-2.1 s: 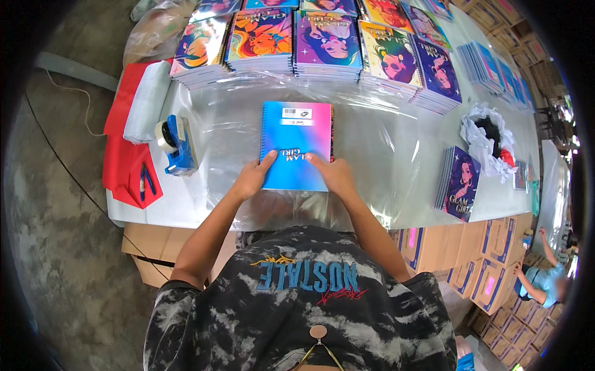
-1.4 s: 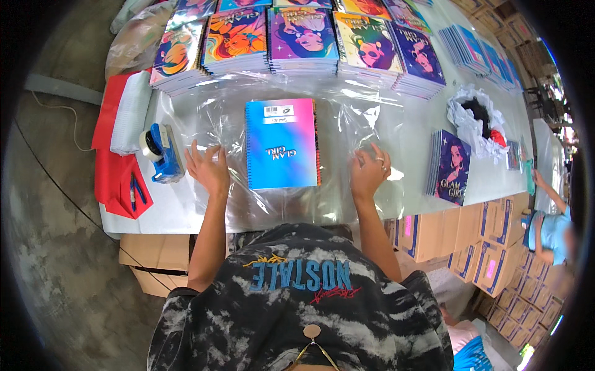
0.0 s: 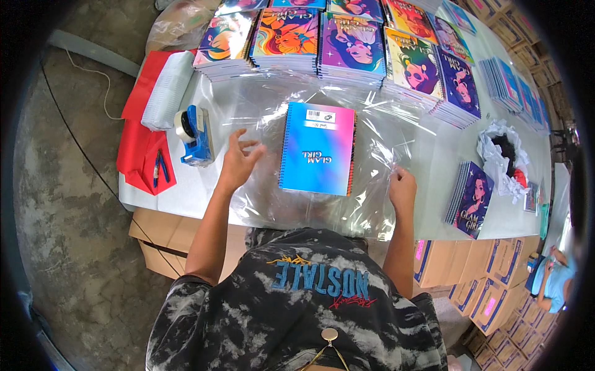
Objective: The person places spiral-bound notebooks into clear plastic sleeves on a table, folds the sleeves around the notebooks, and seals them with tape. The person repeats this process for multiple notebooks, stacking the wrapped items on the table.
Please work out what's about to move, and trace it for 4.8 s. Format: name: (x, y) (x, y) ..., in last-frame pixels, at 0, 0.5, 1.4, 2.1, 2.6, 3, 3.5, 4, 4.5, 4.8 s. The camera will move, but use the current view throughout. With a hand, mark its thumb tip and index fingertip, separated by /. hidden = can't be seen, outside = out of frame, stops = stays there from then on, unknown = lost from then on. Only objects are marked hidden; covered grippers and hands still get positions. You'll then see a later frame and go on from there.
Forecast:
left hand: (261, 146)/(250, 135) (268, 102)/(263, 94) (308, 149)/(306, 159) (311, 63)/(297, 67) (286, 93)/(282, 78) (311, 147)/(307, 120) (335, 229)/(346, 202) (196, 147)/(193, 144) (179, 172)/(182, 172) (316, 145)/(296, 145)
right hand: (390, 174)/(403, 164) (384, 145)/(404, 143) (341, 150)/(341, 159) (307, 160)/(314, 164) (308, 158)/(313, 161) (305, 158)/(309, 160) (308, 165)/(316, 170) (323, 166)/(312, 148) (318, 168)/(317, 120) (314, 168)/(317, 114)

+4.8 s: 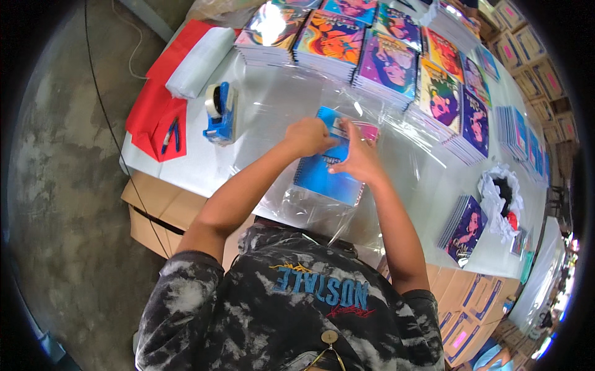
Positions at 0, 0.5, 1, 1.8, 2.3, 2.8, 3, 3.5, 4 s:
stack of spiral notebooks with blue-pink back cover: (337, 156) (337, 155) (335, 145) (336, 142) (338, 143) (339, 137) (335, 139) stops
clear plastic wrapping sheet: (335, 161) (336, 157) (336, 140) (337, 135) (340, 130) (339, 137) (335, 140) stops
left hand: (338, 148)/(318, 144) (324, 132)/(312, 126) (295, 136)/(290, 111) (343, 164)/(342, 137) (329, 101)/(342, 81) (330, 152)/(343, 146) (309, 162)/(317, 156) (203, 131)/(213, 135) (333, 157)/(330, 179)
right hand: (330, 169)/(345, 120) (370, 154)/(378, 150) (363, 141)/(373, 125) (368, 134)/(388, 121) (331, 157)/(331, 136) (347, 145)/(359, 129) (339, 154)/(338, 153) (340, 151)/(340, 156) (342, 156)/(341, 160)

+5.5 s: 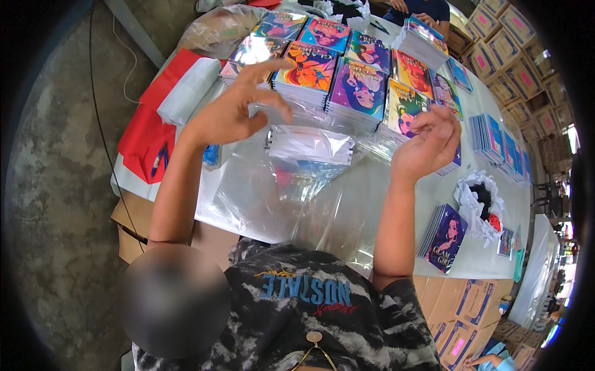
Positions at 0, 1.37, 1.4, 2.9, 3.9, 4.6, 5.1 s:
stack of spiral notebooks with blue-pink back cover: (310, 153) (314, 154) (313, 153) (308, 149) (305, 153) (440, 220) (451, 241)
clear plastic wrapping sheet: (310, 148) (312, 147) (311, 146) (308, 149) (305, 153) (441, 220) (451, 241)
left hand: (252, 120)/(286, 119) (289, 160)/(286, 142) (292, 161)/(292, 144) (187, 142)/(178, 139) (305, 170)/(302, 187) (430, 200)/(426, 195) (447, 238)/(429, 215)
right hand: (447, 123)/(434, 106) (304, 148)/(311, 123) (308, 142)/(315, 118) (319, 162)/(315, 164) (316, 172)/(317, 137) (417, 259)/(425, 256) (437, 257)/(443, 274)

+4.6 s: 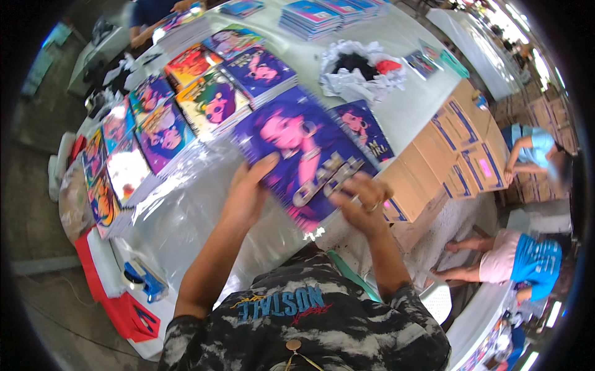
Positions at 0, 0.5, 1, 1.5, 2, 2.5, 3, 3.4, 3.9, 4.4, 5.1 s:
stack of spiral notebooks with blue-pink back cover: (303, 156) (363, 131) (365, 118) stops
clear plastic wrapping sheet: (303, 156) (363, 131) (365, 118) stops
cream notebook with girl in sunglasses: (212, 102) (212, 102) (212, 102) (212, 102) (212, 102) (212, 101) (148, 130) (84, 255) (202, 223) stops
dark purple Glam Girl notebook: (259, 71) (259, 71) (259, 71) (259, 71) (259, 71) (259, 71) (259, 63) (185, 210) (200, 187) stops
orange-haired girl notebook: (128, 170) (128, 170) (128, 170) (128, 170) (128, 170) (128, 170) (128, 170) (128, 170) (128, 170) (169, 202) (140, 231)
violet notebook with blue-haired girl: (165, 136) (165, 136) (165, 136) (165, 136) (165, 136) (165, 136) (165, 136) (165, 136) (165, 136) (164, 136) (248, 161)
left hand: (272, 157)/(276, 148) (356, 135)/(326, 134) (208, 223)/(181, 215) unknown
right hand: (334, 198)/(329, 197) (367, 158)/(392, 159) (278, 221)/(271, 190) unknown

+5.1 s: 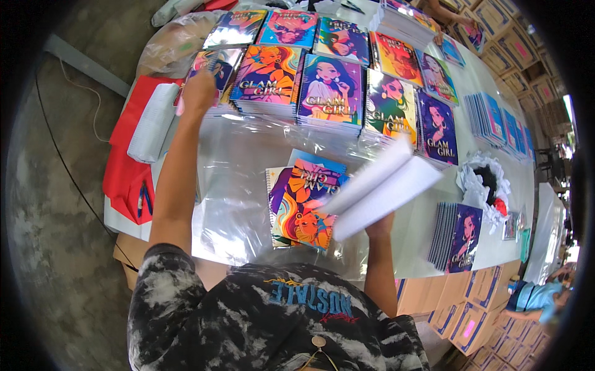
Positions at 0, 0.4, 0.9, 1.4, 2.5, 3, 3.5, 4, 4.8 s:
violet notebook with blue-haired girl: (381, 188) (381, 159) (306, 204) (306, 204) (306, 204) hidden hidden hidden hidden
notebook with girl in yellow headband: (212, 79) (297, 205) (266, 211) (266, 211) (266, 211) hidden hidden hidden hidden
pink and light blue Glam Girl notebook: (287, 29) (287, 29) (287, 29) (287, 29) outside (290, 229) (290, 229) hidden hidden
rainbow notebook with purple-haired girl: (235, 29) (235, 29) (235, 29) (250, 20) (280, 1) (301, 183) (303, 204) (268, 183) hidden
teal and purple Glam Girl notebook: (341, 40) (341, 40) (341, 40) (344, 36) (487, 48) (444, 248) (404, 173) (308, 201) (348, 204)
red-orange Glam Girl notebook: (396, 58) (396, 58) (396, 58) (396, 58) (466, 94) hidden hidden hidden hidden
green-pink notebook with blue-pink back cover: (437, 77) (437, 77) (437, 77) (437, 77) (437, 77) (437, 77) (437, 77) (437, 77) (356, 140)
left hand: (214, 76)/(204, 72) (270, 206)/(286, 194) (257, 43)/(254, 29) (274, 19)/(270, 8) (288, 3)/(275, 7) (262, 198)/(267, 198) (261, 210)/(278, 207) (311, 224)/(314, 198) (308, 176)/(278, 141)
right hand: (385, 190)/(378, 181) (399, 177)/(392, 162) (341, 179)/(356, 167) (357, 43)/(371, 44) (500, 92)/(501, 89) (407, 220)/(401, 205) (431, 214)/(428, 204) (393, 155)/(403, 151) (392, 168)/(384, 147)

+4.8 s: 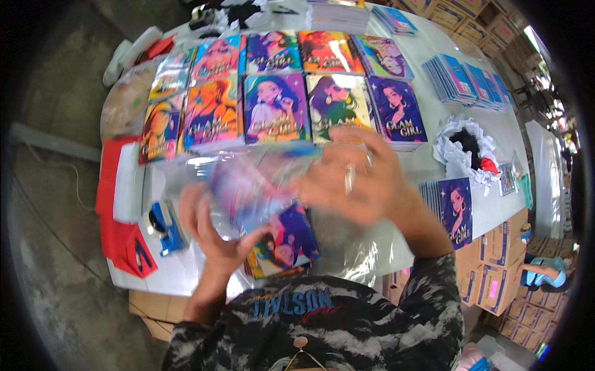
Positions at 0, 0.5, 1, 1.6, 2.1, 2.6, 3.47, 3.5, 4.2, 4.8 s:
teal and purple Glam Girl notebook: (282, 241) (311, 223) hidden hidden hidden hidden hidden hidden hidden hidden
green-pink notebook with blue-pink back cover: (260, 185) (275, 224) (277, 273) (284, 277) (292, 282) (289, 281) (281, 236) (279, 232) (275, 221) (276, 230)
left hand: (254, 215)/(209, 198) (265, 235)/(241, 218) (256, 290)/(220, 230) (267, 292)/(245, 246) (278, 283)/(263, 248) (268, 297)/(228, 252) (273, 264)/(261, 243) (271, 262)/(259, 241) (263, 238)/(261, 236) (221, 221)/(210, 219)
right hand: (323, 187)/(298, 176) (297, 211)/(304, 208) (297, 284)/(319, 230) (297, 293)/(312, 233) (304, 290)/(317, 239) (305, 294)/(319, 235) (291, 261)/(305, 235) (290, 258)/(304, 235) (288, 234)/(299, 240) (333, 227)/(360, 222)

